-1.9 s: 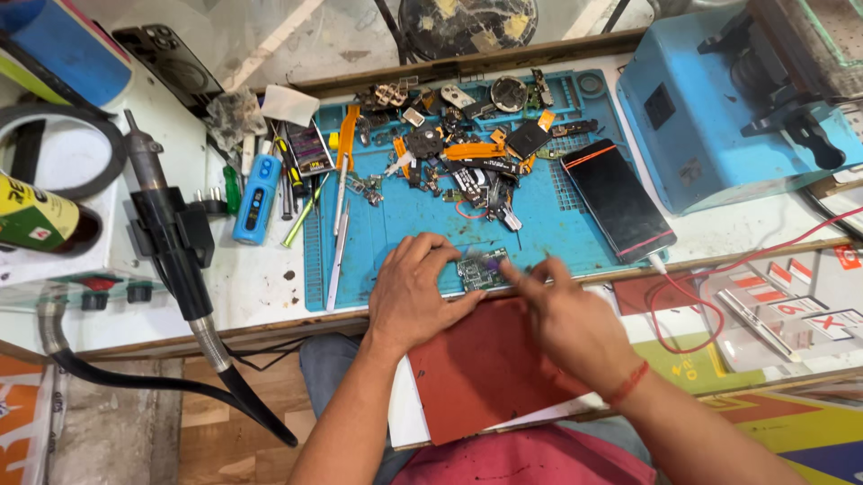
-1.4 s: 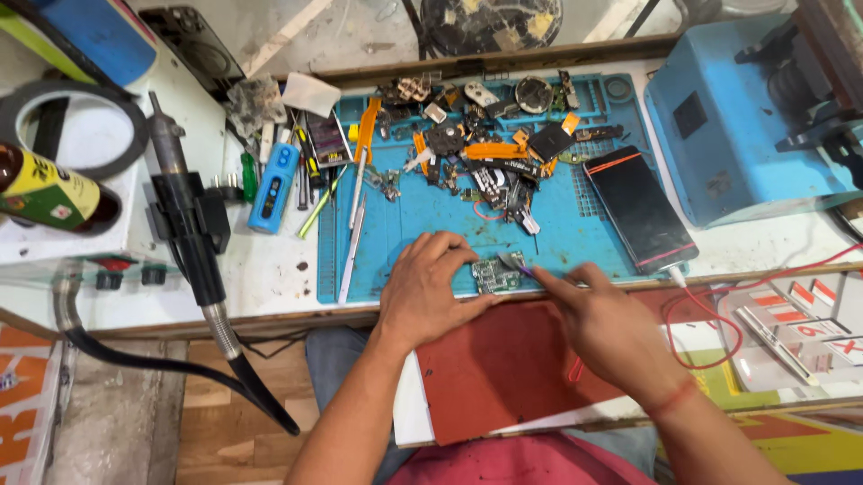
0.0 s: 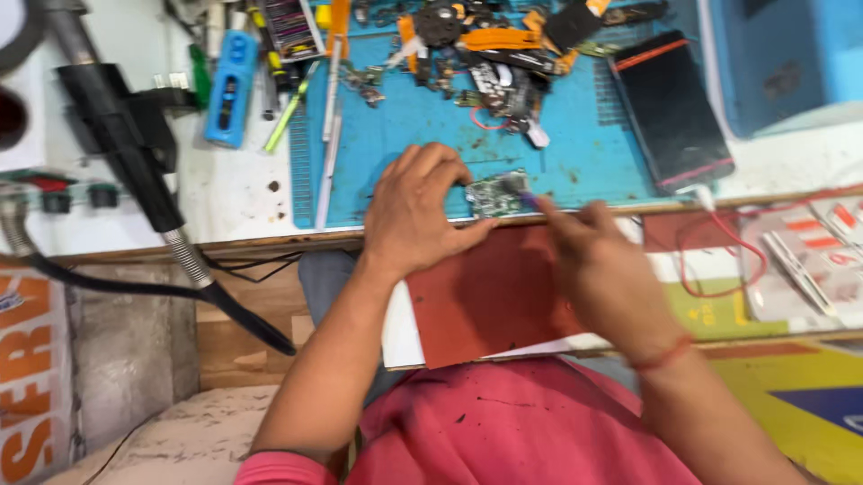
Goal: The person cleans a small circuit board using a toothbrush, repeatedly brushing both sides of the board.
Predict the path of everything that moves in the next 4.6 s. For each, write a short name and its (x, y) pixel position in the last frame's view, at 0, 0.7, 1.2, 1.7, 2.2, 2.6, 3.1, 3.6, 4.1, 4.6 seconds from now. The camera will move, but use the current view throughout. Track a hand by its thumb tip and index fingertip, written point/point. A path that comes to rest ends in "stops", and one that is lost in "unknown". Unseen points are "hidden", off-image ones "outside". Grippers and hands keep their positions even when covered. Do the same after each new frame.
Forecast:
small green circuit board: (498, 195) (508, 185) (511, 189) (509, 187) (509, 182) (508, 189) stops
purple and teal toothbrush: (534, 201) (559, 180) (553, 179) (554, 180) (562, 182) (537, 213) (541, 185) (520, 220) (530, 220) (535, 195)
left hand: (488, 226)/(464, 188) (500, 220)/(472, 183) (506, 222)/(477, 176) (504, 222)/(477, 177) (508, 220)/(480, 176) (497, 222)/(482, 175) stops
right hand: (560, 249)/(544, 204) (577, 229)/(564, 179) (572, 229)/(565, 181) (570, 231)/(565, 179) (584, 228)/(570, 180) (566, 258)/(539, 199) (571, 233)/(549, 193) (565, 267)/(523, 226) (570, 276)/(533, 224) (556, 250)/(538, 198)

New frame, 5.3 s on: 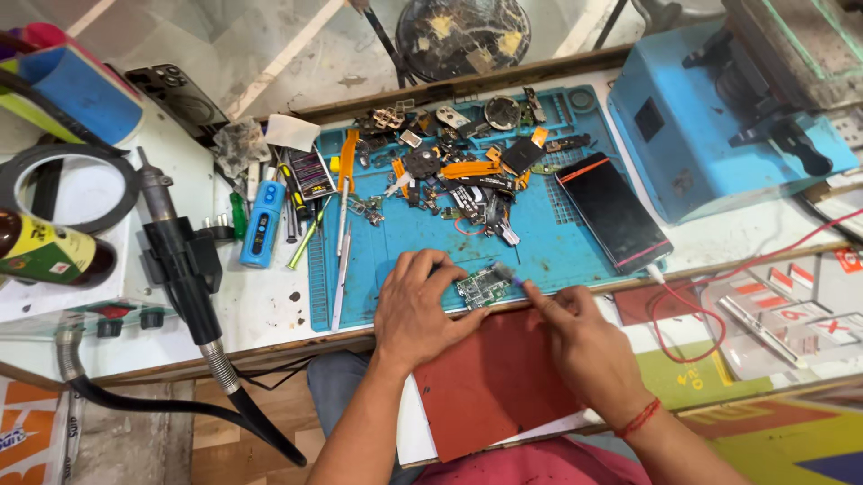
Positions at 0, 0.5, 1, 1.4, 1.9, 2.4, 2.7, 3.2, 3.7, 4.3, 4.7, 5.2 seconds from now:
purple and teal toothbrush: (520, 283) (528, 273) (514, 286) (493, 305) (507, 310) (480, 291) (511, 298) (520, 296) (496, 313) (515, 297) (524, 296) (522, 294)
left hand: (482, 312)/(462, 277) (481, 311)/(458, 297) (480, 312)/(453, 263) (481, 311)/(459, 255) (478, 311)/(455, 255) (475, 313)/(453, 258) (474, 316)/(455, 264) (481, 314)/(461, 269) (479, 315)/(463, 282) stops
right hand: (554, 324)/(526, 286) (557, 318)/(534, 280) (540, 323)/(516, 284) (528, 343)/(496, 302) (544, 347)/(516, 314) (511, 326)/(491, 295) (540, 334)/(504, 297) (546, 333)/(522, 297) (534, 348)/(498, 316) (548, 335)/(517, 298) (550, 330)/(520, 297) (538, 335)/(526, 293)

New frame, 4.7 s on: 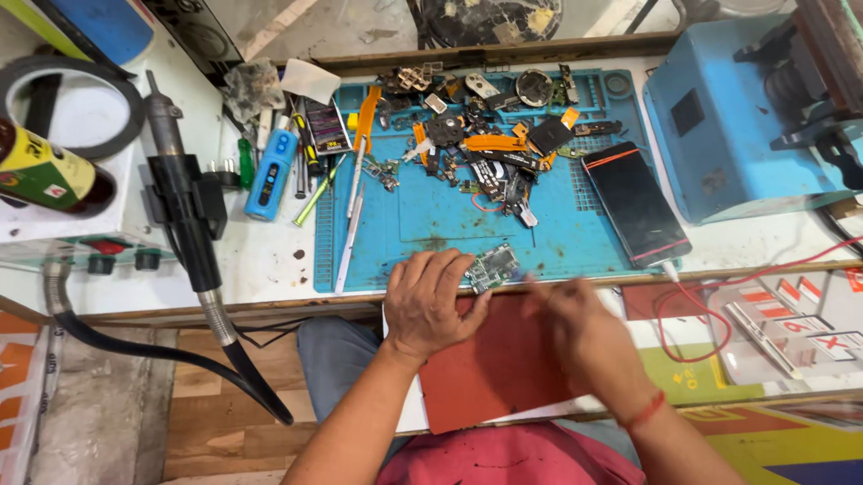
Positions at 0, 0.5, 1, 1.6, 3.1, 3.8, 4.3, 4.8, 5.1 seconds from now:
purple and teal toothbrush: (531, 280) (530, 278) (497, 288) (528, 284) (518, 273) (515, 280) (521, 269) (522, 262) (513, 306)
right hand: (554, 317)/(528, 281) (542, 321)/(535, 278) (527, 340)/(502, 293) (555, 328)/(535, 290) (534, 319)/(523, 278) (544, 322)/(517, 282) (549, 306)/(532, 271) (544, 301)/(529, 262) (546, 349)/(518, 305)

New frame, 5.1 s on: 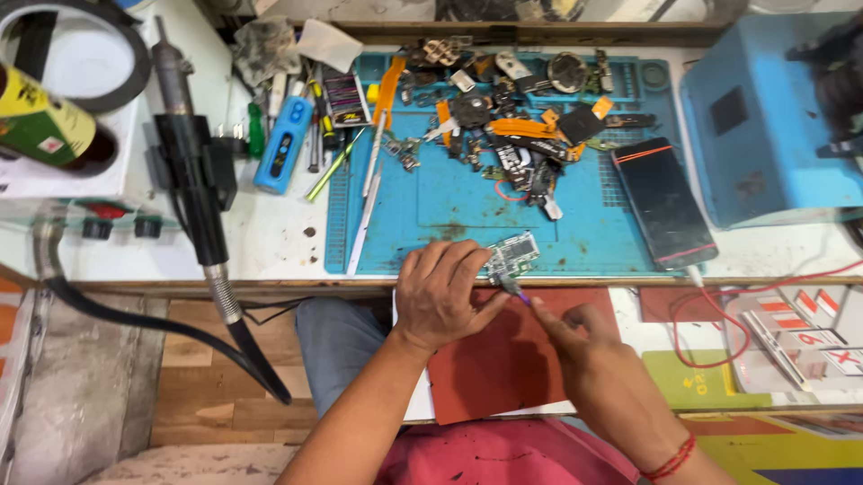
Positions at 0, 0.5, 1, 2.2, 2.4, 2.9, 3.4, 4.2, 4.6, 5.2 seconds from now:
small green circuit board: (511, 256) (506, 256) (505, 256) (507, 274) (514, 275) (506, 255) (506, 252) stops
purple and teal toothbrush: (527, 300) (507, 275) (535, 276) (538, 262) (528, 282) (530, 270) (549, 230) (531, 247) (552, 239) (537, 261)
left hand: (503, 286)/(485, 248) (503, 286)/(482, 250) (502, 282)/(480, 250) (502, 302)/(484, 269) (509, 298)/(494, 263) (493, 283)/(480, 250) (486, 278)/(486, 216) stops
right hand: (559, 347)/(532, 299) (542, 314)/(517, 274) (553, 315)/(536, 275) (581, 290)/(537, 253) (547, 295)/(538, 277) (571, 285)/(539, 266) (585, 281)/(545, 241) (560, 259)/(531, 240) (588, 274)/(554, 244) (549, 289)/(536, 262)

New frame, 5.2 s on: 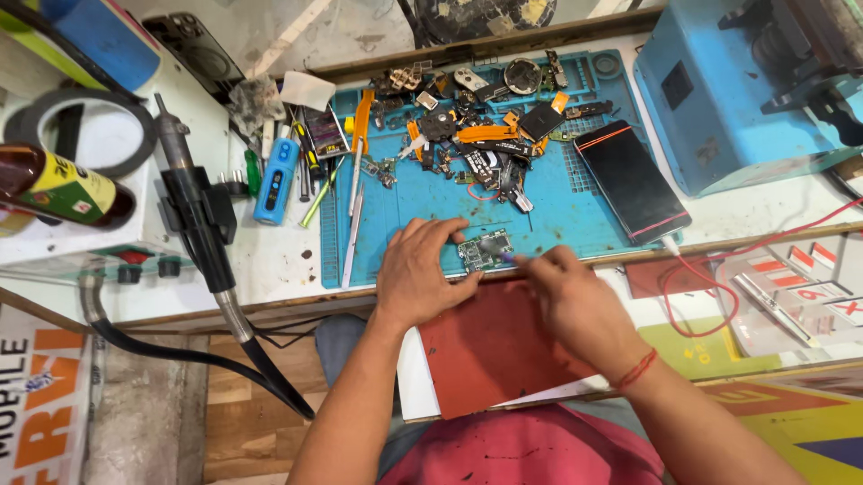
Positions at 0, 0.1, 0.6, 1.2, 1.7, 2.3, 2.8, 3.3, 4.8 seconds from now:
purple and teal toothbrush: (518, 260) (522, 255) (520, 253) (500, 282) (507, 279) (522, 278) (502, 278) (511, 261) (517, 255)
left hand: (476, 278)/(466, 225) (476, 280)/(465, 228) (479, 281)/(465, 238) (483, 284)/(468, 239) (483, 280)/(462, 253) stops
right hand: (532, 285)/(518, 262) (536, 285)/(525, 262) (532, 282)/(521, 257) (535, 309)/(511, 281) (529, 307)/(513, 276) (536, 301)/(519, 270) (534, 312)/(508, 275) (532, 307)/(506, 267) (535, 301)/(515, 263)

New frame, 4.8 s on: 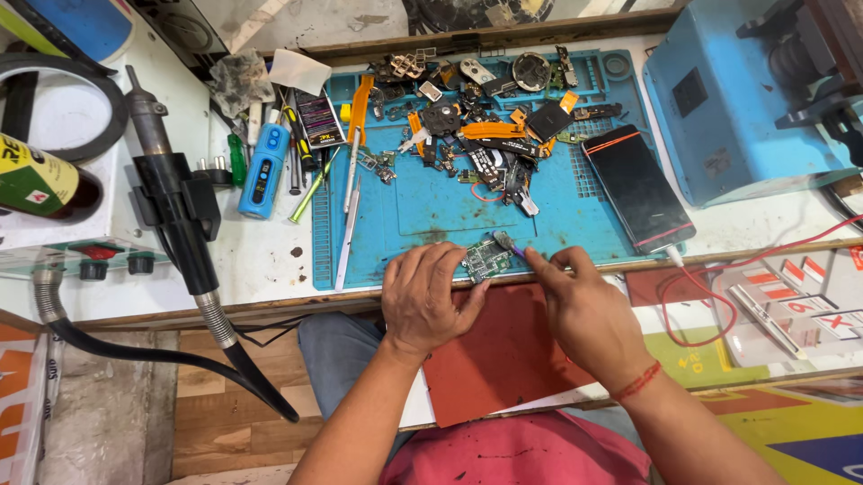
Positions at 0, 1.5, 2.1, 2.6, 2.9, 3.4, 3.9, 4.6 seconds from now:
purple and teal toothbrush: (523, 253) (494, 282) (502, 244) (505, 249) (509, 249) (512, 249) (507, 239) (507, 266)
right hand: (540, 302)/(520, 261) (539, 313)/(503, 273) (552, 251)/(507, 237) (550, 254)/(503, 245) (557, 253)/(509, 242) (554, 254)/(506, 246) (553, 276)/(496, 238) (533, 306)/(508, 259)

